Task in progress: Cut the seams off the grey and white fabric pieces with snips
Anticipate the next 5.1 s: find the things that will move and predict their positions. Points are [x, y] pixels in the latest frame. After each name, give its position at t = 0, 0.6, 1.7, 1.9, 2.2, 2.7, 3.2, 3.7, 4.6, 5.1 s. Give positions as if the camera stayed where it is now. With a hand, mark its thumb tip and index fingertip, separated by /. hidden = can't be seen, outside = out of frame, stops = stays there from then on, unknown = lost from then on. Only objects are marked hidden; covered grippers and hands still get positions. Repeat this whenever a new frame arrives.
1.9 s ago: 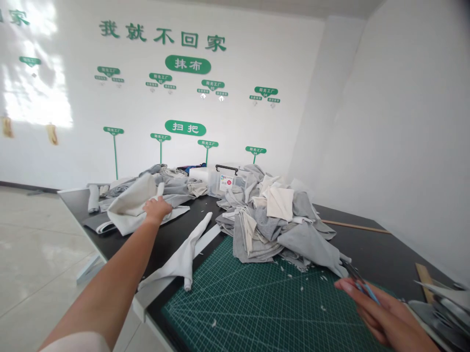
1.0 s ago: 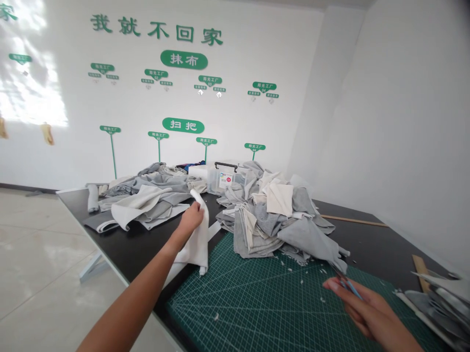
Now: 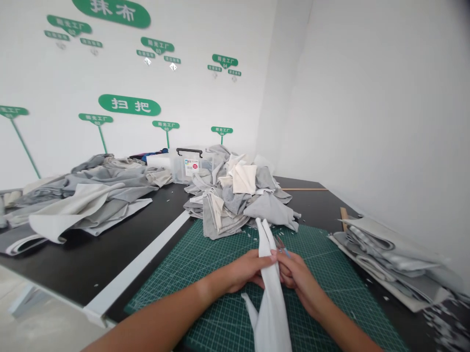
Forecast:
grey and white fabric piece with curled edges: [271, 298] [271, 314] [264, 293] [264, 292] [270, 257] [278, 246] [289, 265] [281, 307] [249, 311] [252, 317]
blue-handled thread snips: [283, 249] [282, 250] [295, 249] [297, 249] [308, 247] [337, 240] [358, 252] [328, 276] [290, 246] [289, 254]
left hand: [276, 254]/[284, 266] [273, 263]/[268, 261] [255, 257]/[262, 252] [260, 267]/[264, 255] [251, 251]/[261, 239] [245, 249]/[252, 248] [235, 273]/[243, 272] [228, 292]/[242, 281] [275, 256]/[274, 247] [264, 246]/[273, 239]
right hand: [275, 249]/[286, 265] [271, 250]/[272, 260] [283, 244]/[284, 253] [284, 245]/[287, 256] [295, 241]/[297, 253] [315, 234]/[317, 247] [330, 244]/[348, 265] [317, 273]/[330, 279] [286, 248]/[284, 255] [289, 256]/[285, 250]

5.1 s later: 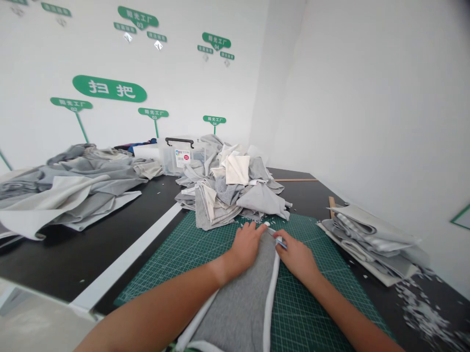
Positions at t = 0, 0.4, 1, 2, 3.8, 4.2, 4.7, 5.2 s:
grey and white fabric piece with curled edges: [244, 301] [245, 293] [246, 290] [248, 294] [244, 310] stops
blue-handled thread snips: [281, 242] [284, 245] [286, 248] [286, 251] hidden hidden hidden hidden
left hand: [256, 235]/[265, 228] [250, 227]/[253, 225] [252, 222]/[253, 222] [262, 218]/[261, 222] [273, 232]/[274, 236] [271, 230]/[273, 235] [272, 233]/[274, 237] [273, 233]/[273, 239]
right hand: [280, 244]/[276, 239] [280, 245]/[282, 245] [285, 249]/[283, 249] [282, 251]/[281, 252] stops

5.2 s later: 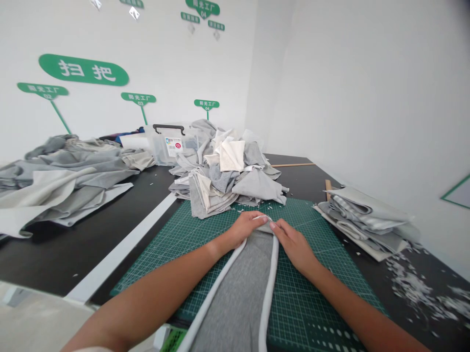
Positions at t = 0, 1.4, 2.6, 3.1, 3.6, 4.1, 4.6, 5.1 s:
right hand: [273, 225]/[279, 237] [272, 226]/[277, 237] [272, 225]/[279, 238] [274, 223]/[279, 238] [274, 221]/[277, 236] [275, 223]/[277, 237] [270, 224]/[270, 230] [269, 226]/[271, 234]

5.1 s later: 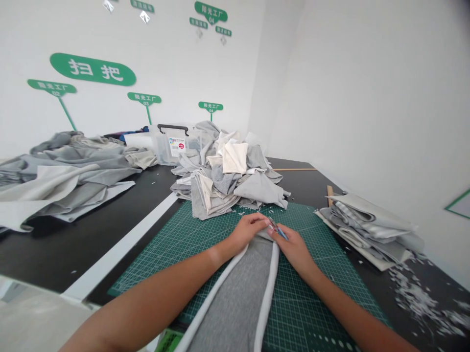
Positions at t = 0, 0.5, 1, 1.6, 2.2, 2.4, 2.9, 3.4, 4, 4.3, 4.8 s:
grey and white fabric piece with curled edges: [240, 295] [240, 297] [244, 285] [243, 279] [239, 299] [237, 297] [241, 284] [244, 280] [241, 284] [241, 287] [245, 283]
blue-handled thread snips: [278, 230] [279, 229] [284, 231] [285, 222] [276, 225] [279, 233] [282, 233] stops
left hand: [270, 221]/[272, 223] [270, 224]/[272, 226] [262, 203]/[262, 208] [241, 206]/[243, 209] [267, 234]/[265, 235] [267, 235]/[264, 237] [269, 237]/[261, 243] unknown
right hand: [270, 229]/[272, 237] [271, 229]/[272, 237] [275, 230]/[278, 227] [279, 227]/[290, 240] [274, 230]/[276, 237] [269, 233]/[270, 235] [270, 232]/[271, 237] [273, 231]/[267, 232] [275, 227]/[271, 233] stops

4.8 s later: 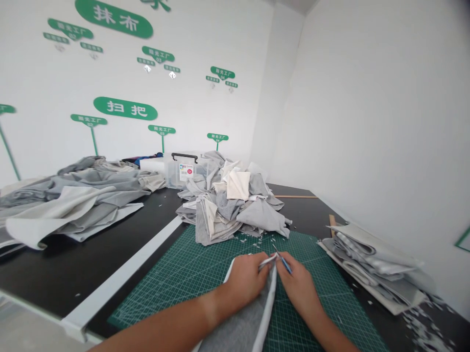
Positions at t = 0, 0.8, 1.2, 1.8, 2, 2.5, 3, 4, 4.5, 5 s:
grey and white fabric piece with curled edges: [246, 318] [248, 316] [246, 316] [241, 322] [240, 326] [240, 329] [236, 325] [237, 320] [241, 318] [251, 247]
blue-handled thread snips: [283, 261] [282, 264] [283, 265] [282, 264] [282, 265] [281, 265] [283, 259] [281, 261] [275, 268] [308, 252]
left hand: [269, 264]/[267, 272] [274, 266]/[271, 273] [272, 264]/[267, 274] [268, 259]/[264, 269] [268, 262]/[264, 269] [269, 264]/[267, 268] [271, 259]/[272, 256] [271, 255]/[271, 260] [260, 233]/[259, 238] [223, 191]/[224, 194]
right hand: [276, 257]/[274, 263] [271, 258]/[270, 262] [274, 258]/[270, 265] [273, 257]/[275, 265] [272, 259]/[274, 271] [273, 259]/[272, 266] [274, 257]/[272, 263] [268, 259]/[274, 273] [270, 274]/[275, 284] [297, 255]/[297, 258]

